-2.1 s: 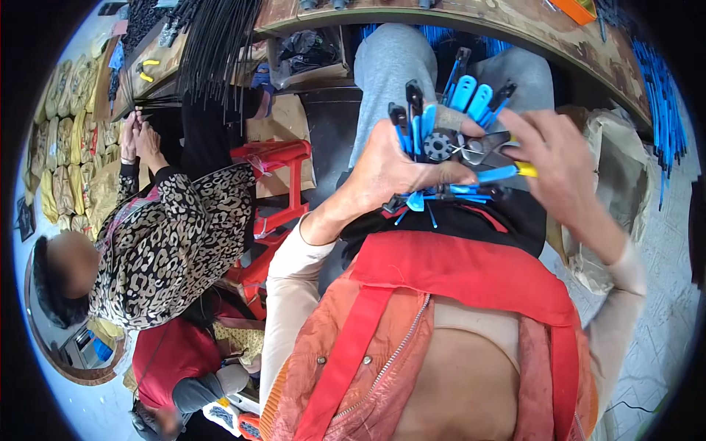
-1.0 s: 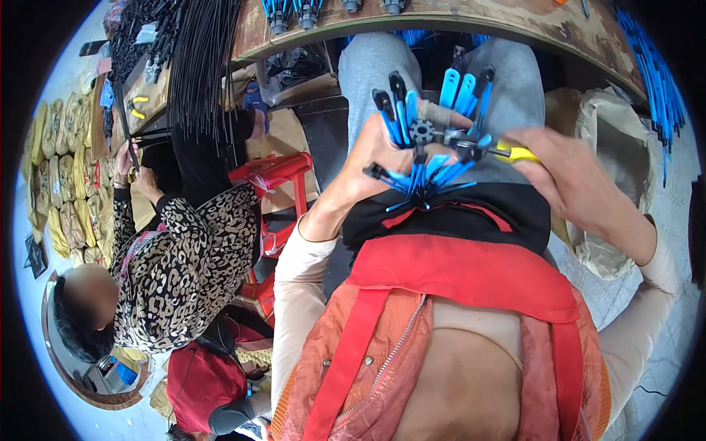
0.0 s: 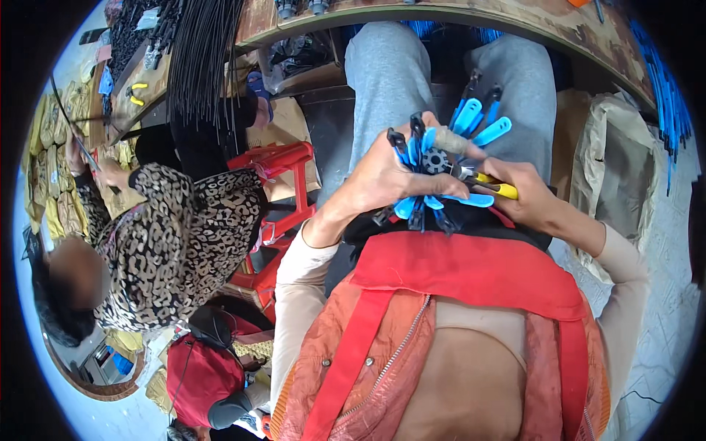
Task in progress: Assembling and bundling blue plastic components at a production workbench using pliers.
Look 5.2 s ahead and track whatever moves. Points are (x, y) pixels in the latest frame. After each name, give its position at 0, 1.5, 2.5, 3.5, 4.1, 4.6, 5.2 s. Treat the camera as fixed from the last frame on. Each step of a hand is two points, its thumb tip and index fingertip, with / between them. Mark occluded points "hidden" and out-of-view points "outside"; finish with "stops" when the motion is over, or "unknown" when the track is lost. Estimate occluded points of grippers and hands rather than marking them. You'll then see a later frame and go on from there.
yellow-handled pliers: (483, 182) (569, 62) (622, 99) stops
assembled blue rib frame with gray hub: (439, 163) (200, 32) outside stops
bunch of blue ribs with black tips: hidden hidden hidden hidden (659, 152) (626, 108) (613, 162)
right hand: (479, 193)/(481, 180) (568, 78)/(582, 58) outside/(501, 432) (664, 190)/(664, 190) (667, 161)/(657, 149) (609, 178)/(604, 170) (604, 196)/(596, 193)

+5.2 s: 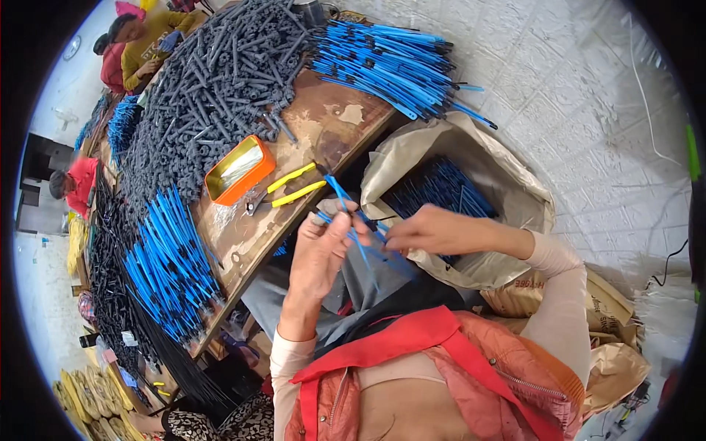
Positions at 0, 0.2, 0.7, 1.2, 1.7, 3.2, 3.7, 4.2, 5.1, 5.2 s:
bunch of blue ribs with black tips: (355, 220) (340, 210) (323, 180) (327, 166) (324, 197) (333, 182) (325, 191) (318, 184) stops
left hand: (340, 217)/(346, 202) (323, 192)/(331, 182) (293, 136)/(297, 126) (310, 116)/(306, 118) (304, 143)/(308, 144) (312, 147)/(315, 133) (300, 147)/(301, 138) (272, 139)/(282, 127) (293, 147)/(293, 142) (297, 145)/(298, 137)
right hand: (398, 238)/(398, 240) (441, 123)/(450, 120) (393, 137)/(388, 146) (412, 211)/(411, 211) (389, 108)/(396, 111) (345, 98)/(351, 90) (351, 77)/(360, 70) (327, 100)/(330, 102) (351, 79)/(355, 72) (351, 76)/(352, 69)

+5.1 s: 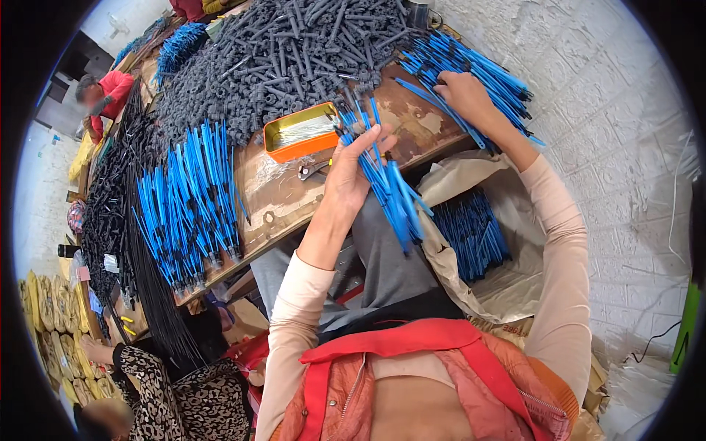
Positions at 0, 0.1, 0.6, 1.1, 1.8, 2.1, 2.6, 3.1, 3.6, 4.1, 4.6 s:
bunch of blue ribs with black tips: (381, 176) (382, 173) (390, 180) (396, 171) (412, 171) (398, 176) (412, 170) (424, 204) (343, 321) (296, 311) (286, 292)
left hand: (378, 129)/(376, 124) (381, 128)/(381, 122) (379, 128)/(382, 121) (393, 122)/(396, 115) (414, 143)/(413, 130) (398, 140)/(397, 129) (430, 136)/(422, 124) (440, 192)/(444, 186) (350, 330)/(361, 319) (295, 295)/(284, 276) (299, 295)/(289, 281)
right hand: (438, 89)/(443, 84) (441, 87)/(443, 81) (501, 106)/(494, 100) (548, 99)/(541, 76) (463, 64)/(466, 58) (479, 46)/(483, 41) (453, 151)/(446, 148) (466, 70)/(470, 68) (483, 17)/(485, 15) (339, 296)/(339, 287) (315, 283)/(314, 280)

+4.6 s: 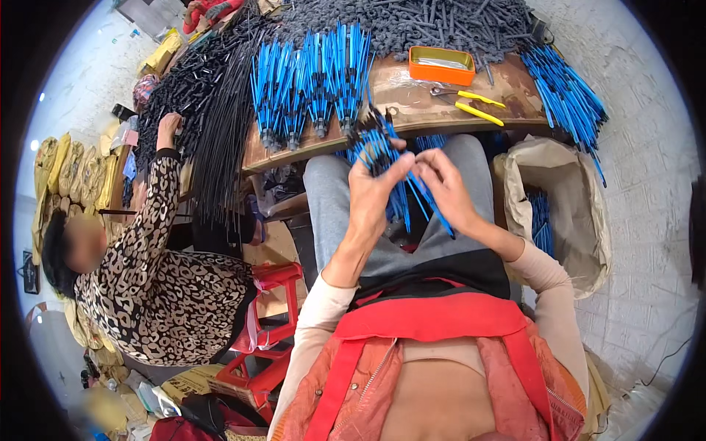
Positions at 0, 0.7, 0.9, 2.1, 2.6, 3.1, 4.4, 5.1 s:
bunch of blue ribs with black tips: (388, 165) (397, 127) (400, 125) (411, 209) (413, 210) (415, 211) (418, 210) (422, 210)
thin silver wire: hidden (429, 64) (430, 63) hidden hidden hidden (423, 180) (421, 181)
left hand: (410, 163)/(402, 150) (418, 131)/(417, 122) (422, 132)/(423, 121) (429, 208)/(433, 200) (432, 211)/(436, 203) (433, 212)/(437, 205) (435, 210)/(441, 201) (438, 212)/(444, 203)
right hand: (418, 169)/(414, 170) (442, 66)/(443, 62) (442, 65)/(444, 63) (445, 191)/(428, 175) (456, 190)/(431, 174) (456, 191)/(434, 178) (457, 192)/(436, 173) (448, 186)/(430, 175)

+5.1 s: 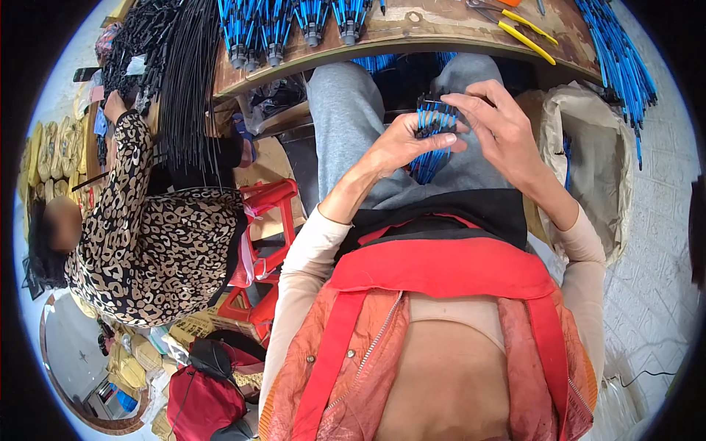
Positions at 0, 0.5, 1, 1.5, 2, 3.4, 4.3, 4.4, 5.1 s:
bunch of blue ribs with black tips: (435, 135) (431, 131) (433, 58) (430, 38) (422, 35) (423, 38) (427, 38) stops
thin silver wire: (438, 103) (430, 98) (442, 66) (433, 44) (425, 40) (422, 42) (428, 40) (428, 40) (433, 35)
thin silver wire: hidden hidden hidden outside (451, 5) (453, 6) (452, 6) (451, 6) (446, 3)
left hand: (454, 139)/(461, 130) (453, 136)/(458, 131) (457, 72)/(458, 60) (457, 56)/(461, 47) (448, 57)/(453, 45) (454, 59)/(456, 49) (455, 59)/(458, 48) (455, 59)/(459, 48) (460, 59)/(464, 50)
right hand: (471, 112)/(450, 97) (463, 107)/(435, 88) outside outside (490, 25)/(470, 5) (485, 25)/(474, 8) (486, 22)/(470, 6) (486, 22)/(469, 5) (484, 25)/outside

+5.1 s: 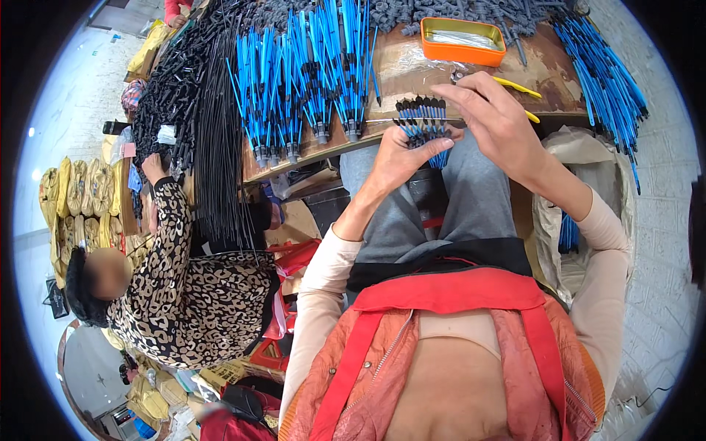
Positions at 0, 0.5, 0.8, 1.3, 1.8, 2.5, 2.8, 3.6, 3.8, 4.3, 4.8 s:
bunch of blue ribs with black tips: (425, 127) (432, 127) (432, 129) (438, 132) (438, 129) (437, 129) (439, 130) (446, 136) (439, 134) (441, 133) (460, 176)
thin silver wire: (425, 122) (432, 123) (432, 124) (426, 122) (430, 118) (430, 119) (431, 118) (437, 122) (434, 122) (437, 123) (454, 148)
thin silver wire: (430, 97) (436, 97) (439, 98) (445, 102) (442, 97) (438, 99) (440, 101) (446, 105) (447, 96) (455, 99) (437, 127)
left hand: (450, 142)/(454, 131) (457, 143)/(461, 132) (456, 145)/(460, 136) (460, 152)/(464, 142) (460, 146)/(464, 135) (461, 148)/(465, 137) (461, 150)/(467, 139) (468, 156)/(474, 148) (465, 150)/(470, 141) (468, 148)/(472, 141) (496, 186)/(500, 162)
right hand: (466, 111)/(444, 91) (471, 115)/(447, 93) (476, 111)/(449, 94) (481, 104)/(458, 95) (478, 108)/(450, 92) (480, 114)/(447, 90) (484, 113)/(451, 94) (482, 108)/(456, 100) (485, 103)/(458, 81) (495, 102)/(486, 90) (549, 126)/(504, 93)

